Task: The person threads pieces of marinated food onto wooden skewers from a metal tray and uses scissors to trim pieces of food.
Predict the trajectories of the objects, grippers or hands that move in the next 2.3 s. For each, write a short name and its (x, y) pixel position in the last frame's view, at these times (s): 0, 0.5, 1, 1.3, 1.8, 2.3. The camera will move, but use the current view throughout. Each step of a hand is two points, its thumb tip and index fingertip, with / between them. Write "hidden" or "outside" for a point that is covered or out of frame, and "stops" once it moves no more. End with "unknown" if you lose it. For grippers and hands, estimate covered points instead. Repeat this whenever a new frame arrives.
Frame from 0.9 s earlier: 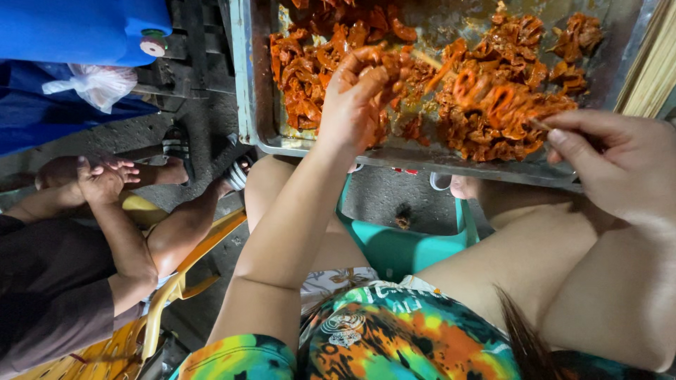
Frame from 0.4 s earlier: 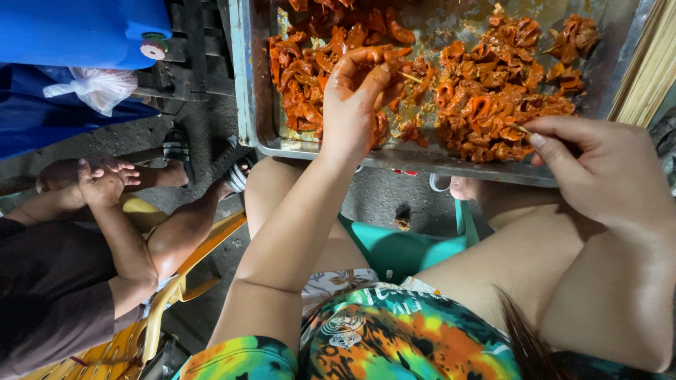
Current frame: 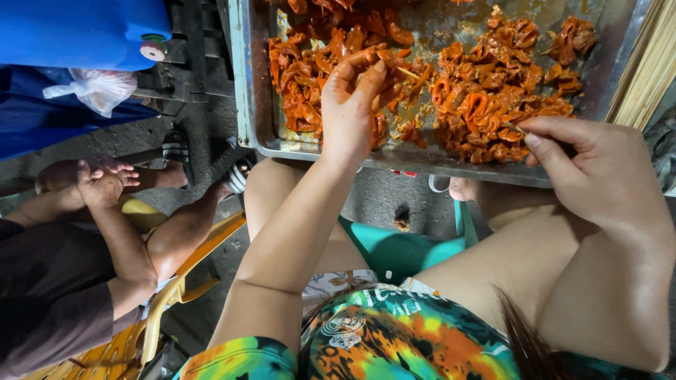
orange marinated food piece: (387, 70) (395, 67) (388, 65) (397, 63) (418, 61) (419, 50)
left hand: (378, 67)/(380, 57) (388, 72)/(391, 54) (376, 60)/(380, 50) (384, 77)/(388, 53) (394, 81)/(387, 39) (386, 56)/(385, 33)

